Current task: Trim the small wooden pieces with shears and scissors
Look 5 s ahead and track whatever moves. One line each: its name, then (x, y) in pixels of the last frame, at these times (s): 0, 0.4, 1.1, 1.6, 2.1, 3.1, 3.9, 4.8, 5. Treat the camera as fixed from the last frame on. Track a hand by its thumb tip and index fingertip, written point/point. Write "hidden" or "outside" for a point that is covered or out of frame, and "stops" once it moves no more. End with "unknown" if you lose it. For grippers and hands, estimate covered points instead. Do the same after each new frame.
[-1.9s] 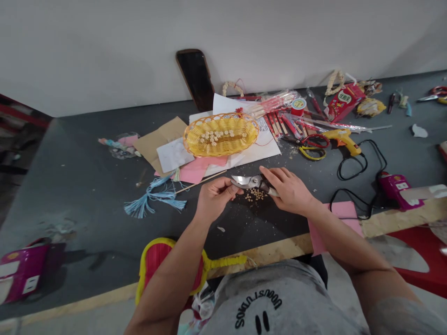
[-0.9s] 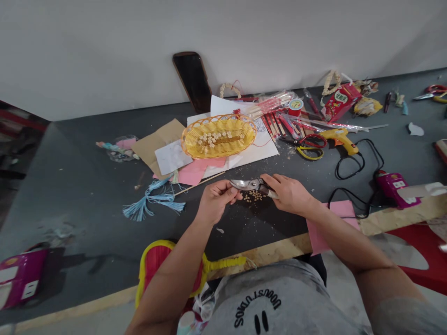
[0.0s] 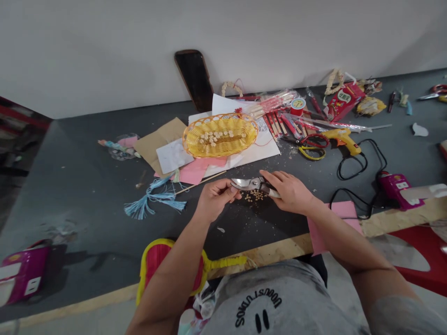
right hand: (271, 193)/(260, 173) (274, 193)/(262, 177) (274, 191)/(262, 172) (272, 194)/(258, 173) (272, 189)/(265, 186) (269, 192)/(262, 184) (266, 193)/(259, 172) (270, 194)/(256, 172) (270, 196)/(255, 174)

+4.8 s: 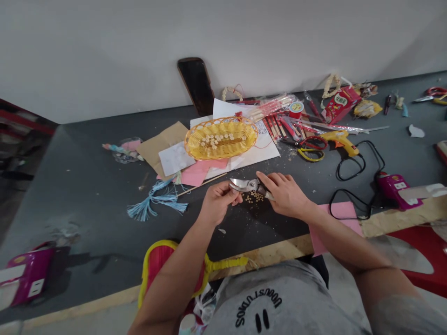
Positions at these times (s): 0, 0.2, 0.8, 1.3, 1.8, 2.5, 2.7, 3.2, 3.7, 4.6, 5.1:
pruning shears with red and white handles: (256, 186) (256, 189) (258, 188) (267, 173) (276, 166) (257, 172) (257, 172) (257, 172) (273, 173) (270, 171) (252, 175)
small thin wooden stick: (234, 190) (235, 193) (235, 191) (229, 179) (221, 176) (222, 175) (223, 176) (225, 173) (228, 175) stops
left hand: (243, 189)/(239, 196) (244, 195)/(240, 198) (244, 191)/(239, 196) (233, 181)/(231, 183) (226, 176)/(226, 179) (226, 175)/(231, 180) (225, 174)/(230, 179) (229, 175)/(228, 175) (233, 178)/(231, 176) (231, 177)/(230, 176) (230, 177)/(230, 180)
right hand: (270, 195)/(257, 173) (270, 197)/(255, 175) (271, 197)/(257, 179) (271, 183)/(269, 164) (274, 170)/(273, 160) (215, 132)/(210, 135) (214, 129)/(211, 132) (252, 183)/(251, 187) (280, 178)/(278, 175) (278, 187)/(268, 174) (271, 190)/(257, 177)

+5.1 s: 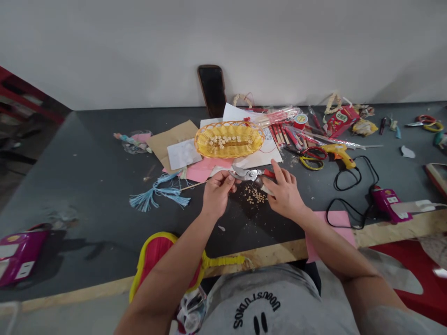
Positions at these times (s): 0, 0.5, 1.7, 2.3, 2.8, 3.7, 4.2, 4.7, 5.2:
pruning shears with red and white handles: (258, 175) (259, 178) (260, 181) (259, 181) (259, 182) stops
small thin wooden stick: (233, 176) (235, 180) (237, 183) stops
left hand: (236, 175)/(235, 179) (238, 178)/(237, 183) (241, 183)/(242, 186) (241, 183)/(242, 190) (241, 183)/(242, 191) (242, 184)/(242, 193) (242, 184)/(243, 191) (241, 183)/(242, 192) (242, 184)/(243, 195)
right hand: (273, 193)/(260, 179) (270, 194)/(260, 182) (272, 193)/(264, 171) (273, 195)/(262, 171) (271, 197)/(263, 175) (273, 196)/(263, 173) (271, 196)/(263, 173) (270, 199)/(260, 180) (274, 197)/(262, 174)

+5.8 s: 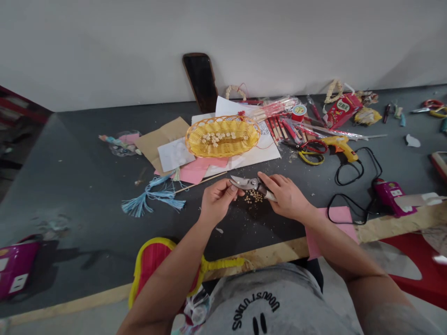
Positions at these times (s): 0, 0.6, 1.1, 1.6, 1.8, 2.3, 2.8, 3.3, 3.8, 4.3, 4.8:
left hand: (237, 185)/(240, 194) (240, 183)/(241, 184) (237, 184)/(240, 193) (237, 184)/(239, 191) (237, 182)/(239, 187) (236, 183)/(238, 191) (237, 182)/(238, 190) (237, 181)/(238, 189) (236, 183)/(239, 191) (235, 182)/(236, 192) (238, 181)/(239, 184)

